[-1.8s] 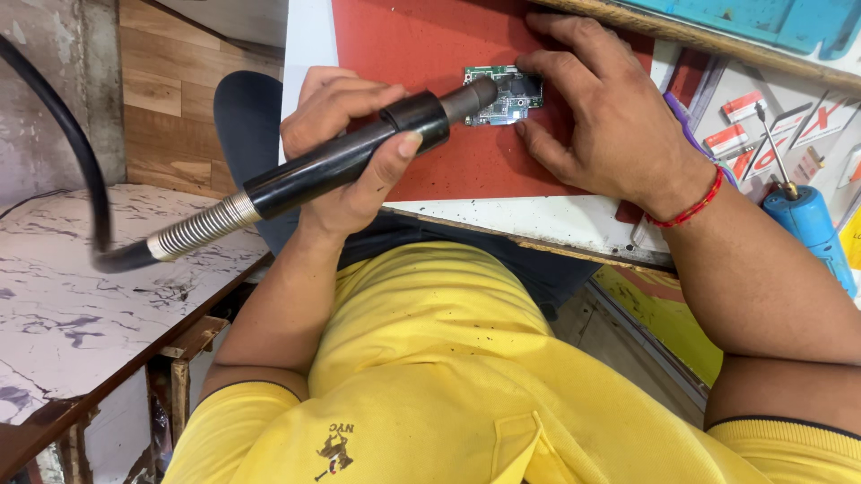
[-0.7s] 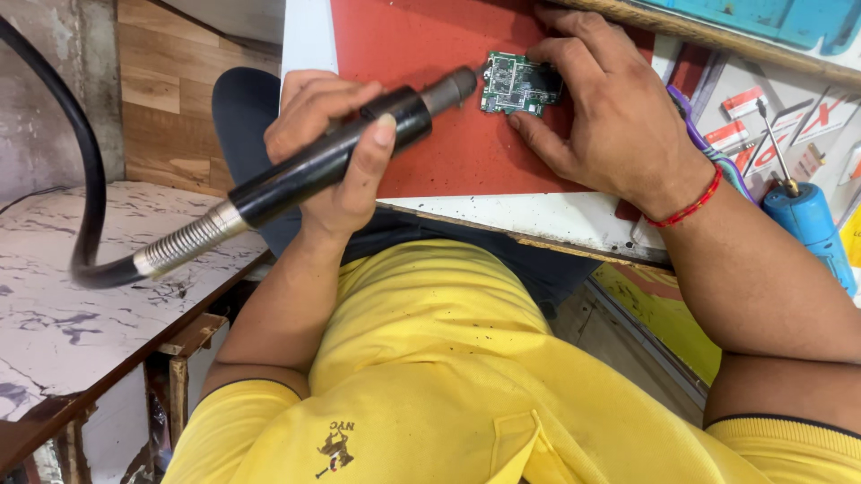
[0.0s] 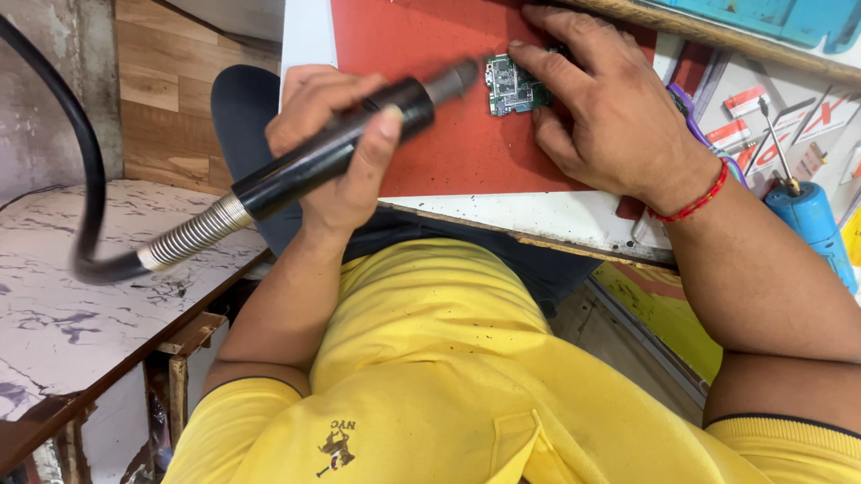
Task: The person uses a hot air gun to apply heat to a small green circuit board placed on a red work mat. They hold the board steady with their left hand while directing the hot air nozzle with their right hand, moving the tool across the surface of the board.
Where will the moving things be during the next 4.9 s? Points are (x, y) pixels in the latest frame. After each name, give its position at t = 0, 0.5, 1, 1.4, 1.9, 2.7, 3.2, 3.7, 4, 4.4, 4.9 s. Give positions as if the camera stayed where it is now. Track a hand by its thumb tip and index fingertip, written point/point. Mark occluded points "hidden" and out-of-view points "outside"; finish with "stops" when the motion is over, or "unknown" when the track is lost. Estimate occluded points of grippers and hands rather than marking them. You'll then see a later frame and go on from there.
black hot air gun: (320, 157) (316, 155) (313, 155) (316, 157) (316, 153) (338, 170) (332, 164) stops
small green circuit board: (523, 82) (519, 82) (517, 83) (514, 75) (512, 77) stops
left hand: (400, 131)/(384, 99) (401, 133)/(383, 99) (394, 133)/(380, 100) (395, 133)/(381, 100) (398, 136)/(383, 101) (419, 145)/(400, 108) (420, 147)/(401, 110) stops

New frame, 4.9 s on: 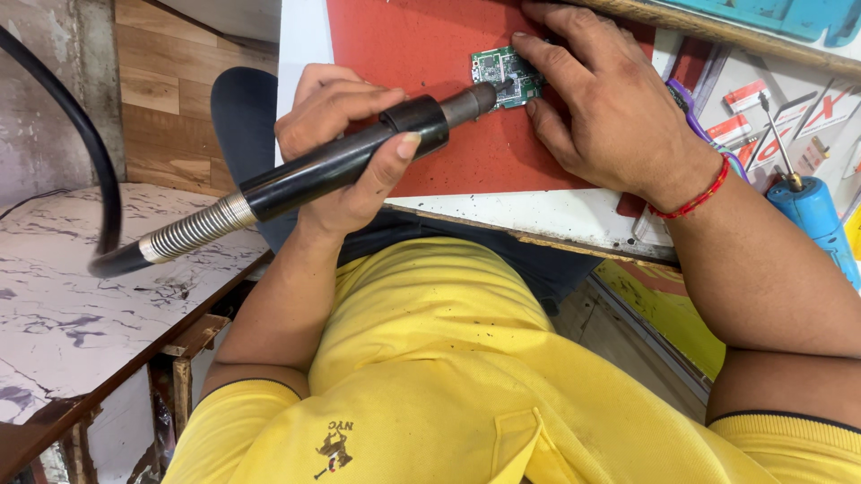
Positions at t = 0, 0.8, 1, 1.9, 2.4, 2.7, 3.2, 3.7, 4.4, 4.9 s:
small green circuit board: (510, 75) (510, 75) (508, 75) (500, 74) (491, 82) (492, 85) (487, 89) stops
left hand: (418, 148)/(400, 108) (402, 141)/(386, 105) (408, 145)/(393, 108) (417, 150)/(401, 108) (424, 149)/(405, 107) (424, 147)/(403, 100) (424, 149)/(404, 102) (422, 145)/(401, 101) (420, 145)/(402, 101) (420, 138)/(400, 98)

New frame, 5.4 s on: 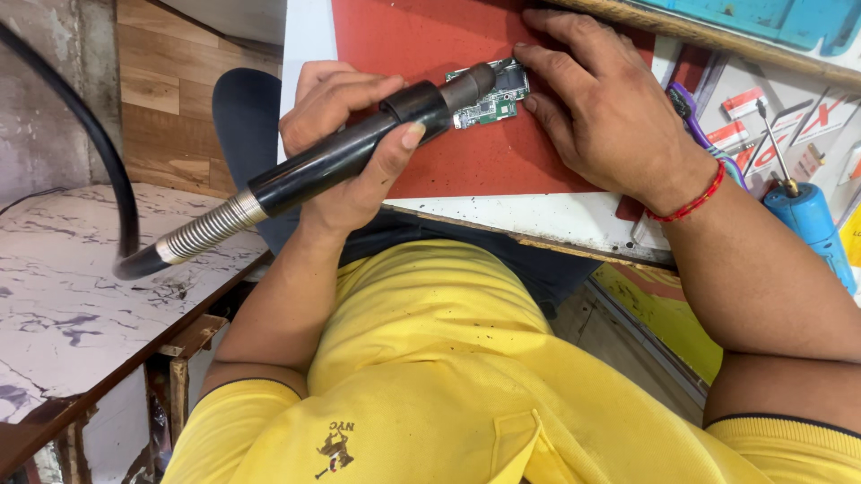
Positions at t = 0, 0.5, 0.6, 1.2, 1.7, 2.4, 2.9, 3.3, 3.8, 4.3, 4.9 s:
black hot air gun: (338, 156) (338, 159) (345, 169) (342, 164) (343, 171) (348, 179) (340, 169) (350, 173) (337, 163) (342, 159) (349, 172)

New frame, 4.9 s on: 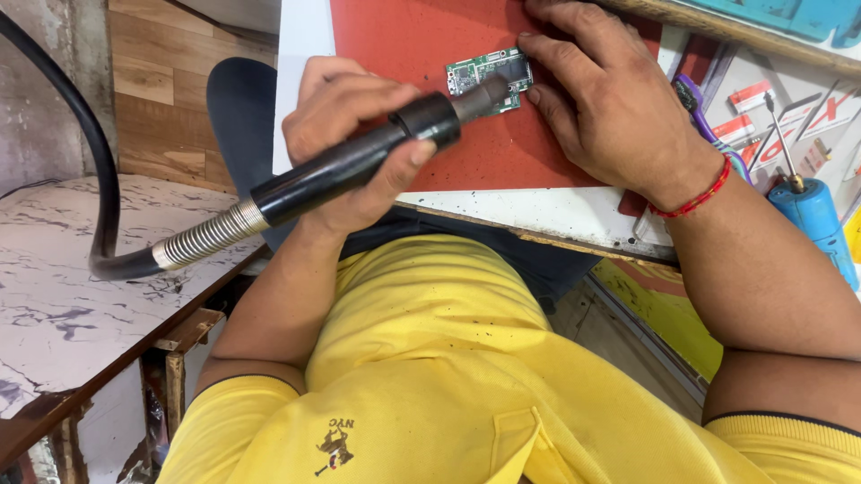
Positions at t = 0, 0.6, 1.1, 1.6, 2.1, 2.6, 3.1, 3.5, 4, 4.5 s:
black hot air gun: (343, 164) (338, 148) (341, 165) (339, 163) (322, 152) (312, 146) (317, 151) (328, 156) (317, 150) (311, 144)
small green circuit board: (488, 81) (491, 85) (494, 76) (496, 78) (507, 73) (518, 70) stops
left hand: (427, 142)/(405, 96) (427, 132)/(409, 89) (413, 139)/(393, 95) (420, 145)/(405, 102) (402, 124)/(379, 89) (396, 123)/(378, 89) (399, 124)/(384, 89) (412, 133)/(394, 94) (407, 133)/(390, 91) (400, 126)/(383, 88)
right hand: (531, 93)/(528, 43) (534, 95)/(528, 43) (538, 94)/(537, 42) (537, 101)/(523, 40) (551, 82)/(543, 39) (523, 106)/(537, 39) (533, 99)/(539, 34) stops

